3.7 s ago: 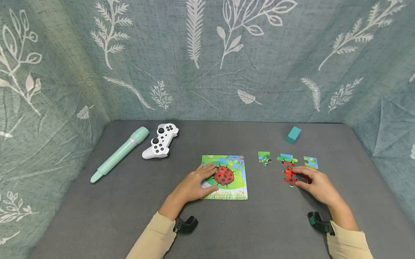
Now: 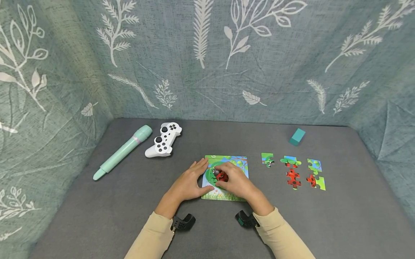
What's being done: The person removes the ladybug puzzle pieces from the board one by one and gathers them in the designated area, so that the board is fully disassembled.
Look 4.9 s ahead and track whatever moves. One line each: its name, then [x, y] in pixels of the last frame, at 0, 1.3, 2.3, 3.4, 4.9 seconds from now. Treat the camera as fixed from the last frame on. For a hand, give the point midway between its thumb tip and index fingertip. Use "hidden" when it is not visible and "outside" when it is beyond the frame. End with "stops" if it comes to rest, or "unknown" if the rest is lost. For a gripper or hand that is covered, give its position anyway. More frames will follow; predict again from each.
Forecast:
ladybug head puzzle piece: [214, 175] [269, 177] stops
lime and white corner puzzle piece: [242, 193] [242, 193] [242, 193] [242, 195] [266, 178]
left hand: [203, 173] [203, 174] [204, 174] [224, 191] [223, 189]
right hand: [207, 174] [261, 176] [253, 175] [234, 189] [259, 178]

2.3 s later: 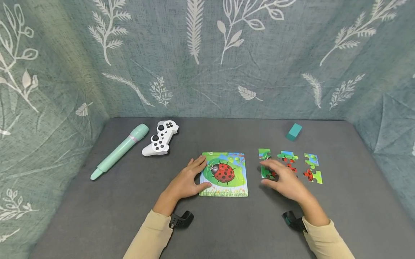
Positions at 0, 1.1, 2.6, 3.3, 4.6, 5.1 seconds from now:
lime and white corner puzzle piece: [239, 189] [240, 190] [263, 173] [316, 185] [317, 195] [317, 195]
left hand: [201, 171] [222, 187] [221, 185] [221, 185] [220, 187] [214, 183]
right hand: [251, 171] [232, 185] [256, 173] [308, 184] [296, 173] [240, 173]

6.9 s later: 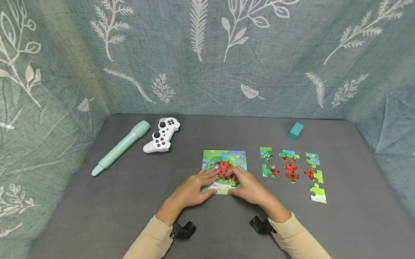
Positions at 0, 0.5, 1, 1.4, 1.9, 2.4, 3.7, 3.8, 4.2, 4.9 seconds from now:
green and white edge puzzle piece with ladybug legs: [224, 186] [225, 185] [250, 175] [279, 182] [293, 190] stops
right hand: [218, 183] [220, 180] [242, 174] [270, 181] [283, 188] [285, 188] [219, 172] [215, 172] [208, 180] [206, 182]

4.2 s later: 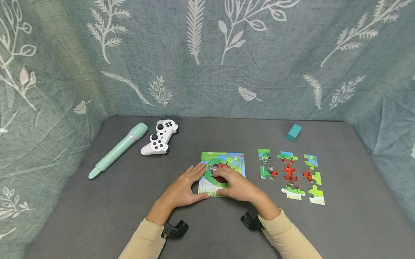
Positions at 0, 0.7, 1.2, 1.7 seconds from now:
leaf and grass corner puzzle piece: [207, 188] [208, 187] [208, 185] [234, 187]
right hand: [206, 182] [204, 184] [204, 182] [228, 185]

